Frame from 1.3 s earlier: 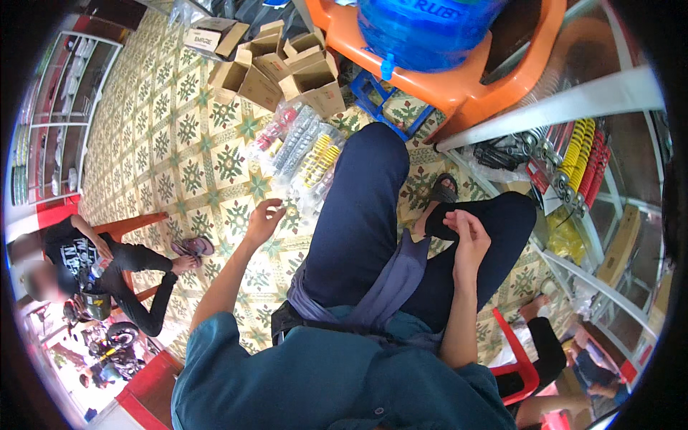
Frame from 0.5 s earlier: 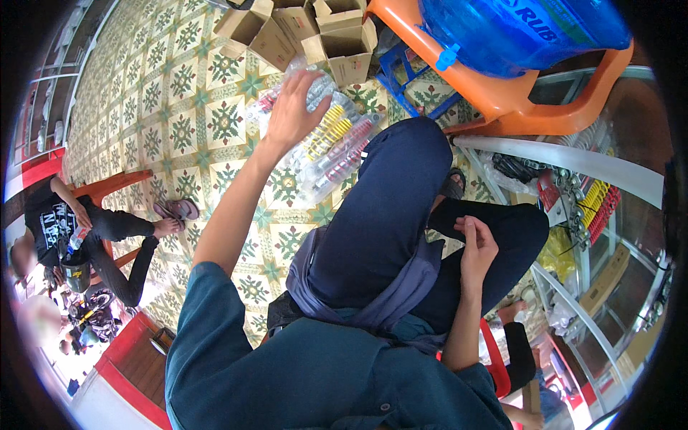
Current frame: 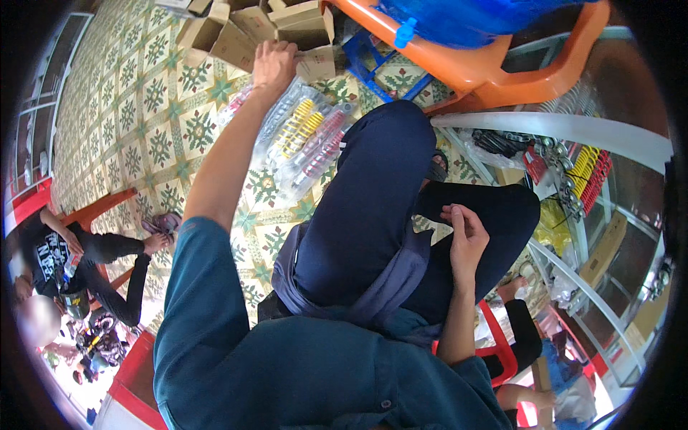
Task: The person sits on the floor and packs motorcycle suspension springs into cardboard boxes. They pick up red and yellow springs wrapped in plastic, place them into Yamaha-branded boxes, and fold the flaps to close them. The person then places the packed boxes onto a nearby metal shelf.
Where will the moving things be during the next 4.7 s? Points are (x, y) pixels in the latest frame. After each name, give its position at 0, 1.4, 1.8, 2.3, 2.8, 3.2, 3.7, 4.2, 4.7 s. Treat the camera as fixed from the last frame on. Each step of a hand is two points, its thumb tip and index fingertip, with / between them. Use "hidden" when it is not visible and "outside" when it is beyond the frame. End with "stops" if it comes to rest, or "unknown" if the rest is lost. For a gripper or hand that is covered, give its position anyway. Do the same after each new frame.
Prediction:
Yamaha cardboard box: (308, 45) (575, 352) (443, 340) (405, 311) (434, 334) (440, 342) (435, 344) (434, 332) (440, 341)
pair of red springs wrapped in plastic: (317, 154) (317, 154) (317, 154) (317, 154) (330, 139) (329, 139) (328, 147) (308, 179) (300, 214)
left hand: (300, 60)/(293, 52) (486, 376)/(556, 354) (421, 379)/(485, 357) (324, 197)/(359, 161) (332, 172)/(311, 148) (327, 165)/(310, 147) (333, 168)/(312, 155) (323, 164)/(325, 169) (323, 187)/(327, 192)
right hand: (457, 211)/(452, 206) (559, 391)/(584, 355) (533, 373)/(514, 268) (554, 341)/(496, 272) (560, 297)/(534, 258) (563, 323)/(541, 275) (571, 310)/(535, 276) (539, 302)/(529, 257) (567, 319)/(542, 272)

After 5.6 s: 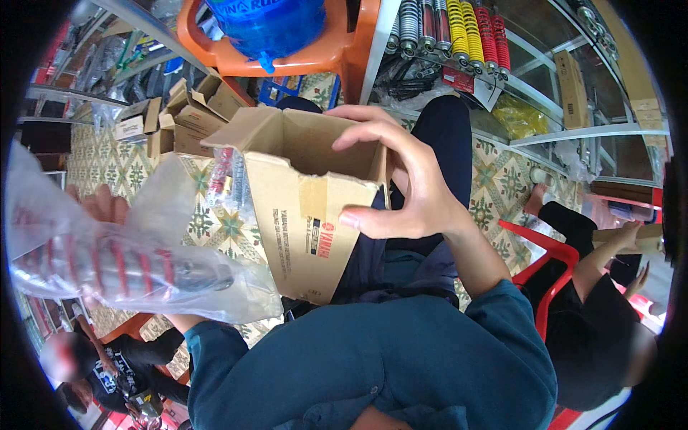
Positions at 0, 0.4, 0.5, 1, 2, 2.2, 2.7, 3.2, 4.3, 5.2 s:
Yamaha cardboard box: (310, 199) (341, 239) (323, 297) (304, 361) (434, 411) (430, 416) (380, 389) (380, 353) (370, 357) (400, 346)
pair of red springs wrapped in plastic: (124, 258) outside hidden hidden hidden hidden hidden (541, 403) outside (409, 355)
right hand: (353, 222)/(346, 142) (355, 266)/(335, 134) (359, 286)/(348, 135) (394, 334)/(460, 240) (394, 418)/(443, 392) unknown

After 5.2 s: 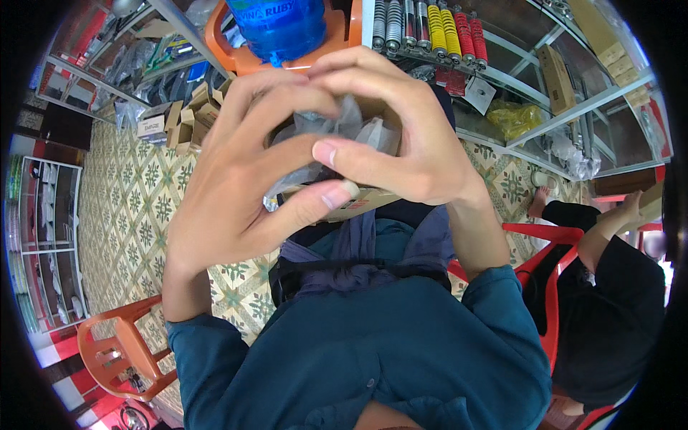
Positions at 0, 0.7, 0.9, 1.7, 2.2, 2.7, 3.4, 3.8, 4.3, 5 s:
Yamaha cardboard box: (349, 193) (312, 162) (306, 159) (296, 143) (314, 144) (313, 145) (309, 142) (317, 145) (322, 134) (350, 137)
pair of red springs wrapped in plastic: (333, 134) (338, 135) (314, 133) hidden hidden hidden hidden hidden hidden hidden
left hand: (328, 185)/(325, 122) (328, 189)/(271, 117) (307, 184)/(254, 125) (248, 180)/(251, 107) (272, 184)/(234, 106) (271, 207)/(270, 122) (277, 163)/(297, 129) (275, 241)/(299, 175) (297, 215)/(284, 186) (319, 219)/(300, 182)
right hand: (327, 156)/(317, 94) (358, 71)/(337, 59) (411, 103)/(386, 86) (325, 173)/(333, 141) (332, 178)/(360, 115) (348, 164)/(352, 89) (364, 151)/(346, 117) (365, 175)/(344, 139) (351, 188)/(341, 152) (378, 109)/(401, 84)

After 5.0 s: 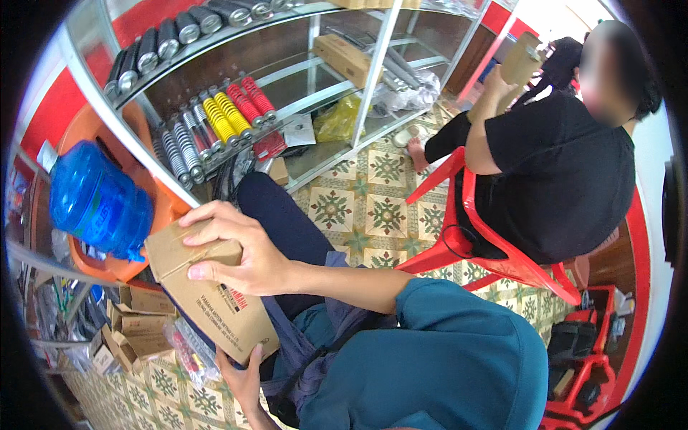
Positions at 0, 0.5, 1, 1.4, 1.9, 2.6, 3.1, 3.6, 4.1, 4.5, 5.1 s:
Yamaha cardboard box: (213, 292) (229, 292) (246, 286) (239, 317) (241, 313) (245, 321) (246, 320) (246, 321) (247, 322) (247, 321) (241, 321)
left hand: (259, 352)/(224, 337) (274, 360)/(244, 341) (254, 351)/(242, 340) (206, 389)/(224, 362) (215, 376)/(214, 361) (229, 398)/(222, 377) (235, 390)/(219, 378) (240, 393)/(223, 382) (241, 393)/(222, 382) (239, 387)/(221, 378) (224, 388)/(210, 378)
right hand: (196, 280)/(192, 248) (197, 230)/(204, 213) (229, 202)/(236, 195) (232, 216)/(239, 214) (237, 219)/(247, 217) (241, 221)/(249, 221) (242, 222)/(252, 223) (243, 224)/(252, 225) (244, 224)/(253, 225) (244, 223)/(254, 224) (247, 229)/(257, 229)

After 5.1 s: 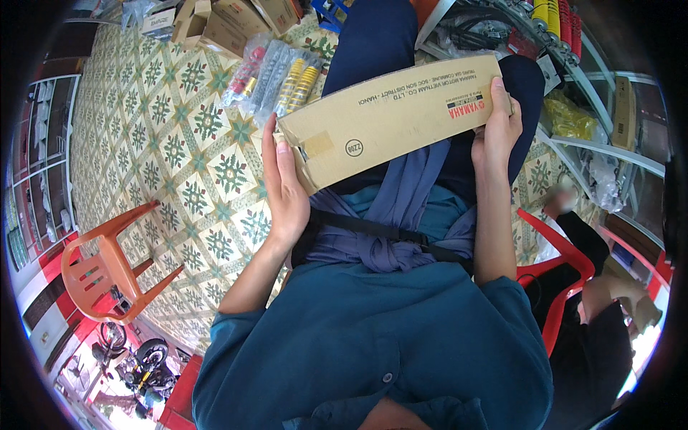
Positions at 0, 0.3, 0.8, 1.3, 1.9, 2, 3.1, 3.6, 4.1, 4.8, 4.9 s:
Yamaha cardboard box: (393, 118) (391, 119) (389, 118) (394, 118) (395, 120) (395, 121) (398, 128) (460, 123) (588, 133) (591, 98) (590, 98)
left hand: (281, 148)/(273, 120) (281, 136)/(275, 112) (262, 131)/(270, 113) (265, 132)/(271, 105) (275, 128)/(290, 110) (277, 126)/(291, 108) (295, 173)/(287, 132) (349, 208)/(321, 108) (533, 186)/(543, 109) (577, 139)/(570, 89) (578, 138)/(569, 89)
right hand: (498, 81)/(493, 89) (498, 83)/(494, 91) (499, 88)/(494, 96) (502, 91)/(497, 98) (502, 90)/(498, 98) (501, 91)/(498, 99) (491, 86)/(485, 96) (532, 88)/(520, 90) (610, 108)/(605, 105) (599, 69)/(596, 71) (598, 67)/(595, 69)

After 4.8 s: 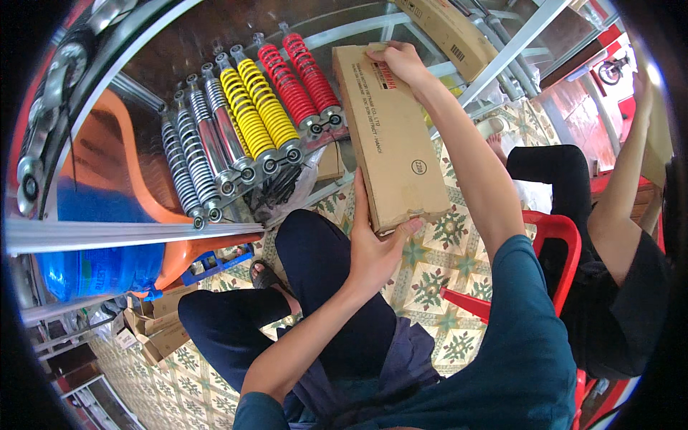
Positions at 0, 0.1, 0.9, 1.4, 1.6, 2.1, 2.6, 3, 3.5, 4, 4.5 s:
Yamaha cardboard box: (389, 138) (389, 136) (371, 87) (349, 61) (340, 55) (339, 47) (339, 47) (339, 47) (339, 47) (339, 47) hidden
brown cardboard box with open flaps: (165, 343) (165, 343) (165, 343) (165, 343) (165, 343) (165, 343) (165, 343) (165, 343) (159, 361) (161, 410) outside
left hand: (420, 221)/(362, 169) (421, 215)/(363, 167) (398, 172)/(367, 138) (295, 275)/(293, 258) (237, 309)/(235, 299) (193, 366)/(192, 359) (203, 376)/(193, 374) (174, 346)/(156, 355) (167, 361)/(161, 365) (171, 416)/(157, 418) outside
right hand: (369, 51)/(373, 52) (366, 51)/(370, 50) (417, 142)/(427, 111) (400, 96)/(403, 82) (391, 86)/(394, 76) (409, 81)/(414, 75) (431, 152)/(433, 144) (419, 180)/(420, 174) (421, 178)/(421, 174) (212, 307)/(201, 283) outside/(128, 412)

